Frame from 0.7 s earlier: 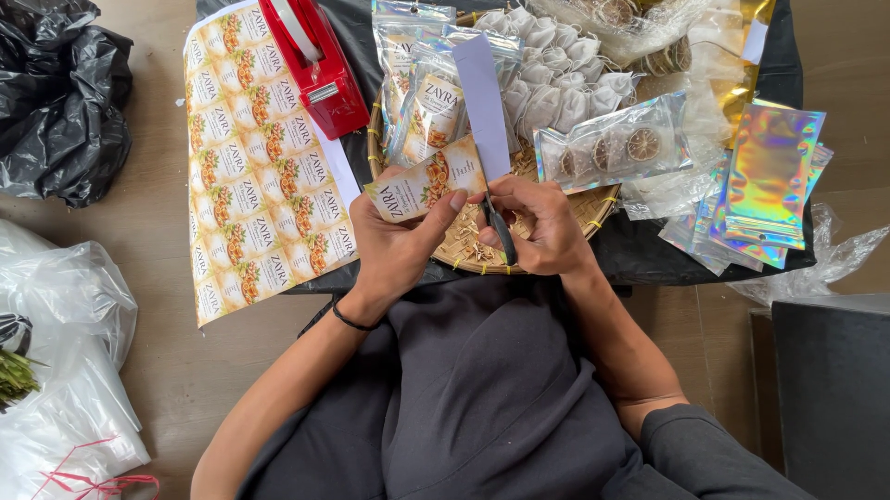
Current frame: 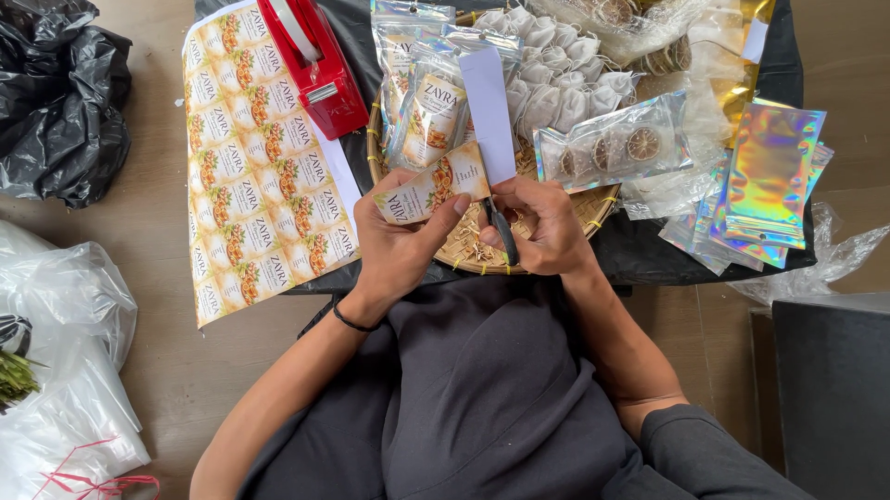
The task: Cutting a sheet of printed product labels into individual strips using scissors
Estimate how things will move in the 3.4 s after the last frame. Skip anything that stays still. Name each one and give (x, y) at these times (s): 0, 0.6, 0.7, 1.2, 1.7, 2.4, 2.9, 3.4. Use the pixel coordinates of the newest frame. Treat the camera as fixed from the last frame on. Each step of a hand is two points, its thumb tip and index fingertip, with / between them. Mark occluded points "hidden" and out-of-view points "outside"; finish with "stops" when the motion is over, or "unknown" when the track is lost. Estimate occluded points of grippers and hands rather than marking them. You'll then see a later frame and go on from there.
printed ZAYRA product label: (432, 185) (432, 185) (433, 185) (434, 187) (431, 184) (425, 182) (410, 184) (378, 166)
black-handled scissors: (495, 218) (495, 217) (495, 217) (498, 219) (497, 216) (497, 210) (497, 222) (533, 208)
white paper strip: (488, 115) (489, 117) (490, 117) (491, 120) (490, 116) (493, 109) (467, 136) (416, 171)
left hand: (458, 196)/(440, 197) (462, 196)/(442, 197) (462, 196)/(442, 197) (462, 196)/(442, 197) (460, 196)/(440, 198) (457, 197)/(441, 201) (438, 185)/(437, 173) (406, 172)/(408, 166)
right hand: (475, 233)/(482, 209) (476, 233)/(481, 209) (475, 233)/(481, 209) (476, 234)/(484, 208) (476, 232)/(481, 206) (477, 228)/(479, 202) (483, 234)/(485, 217) (537, 229)/(518, 189)

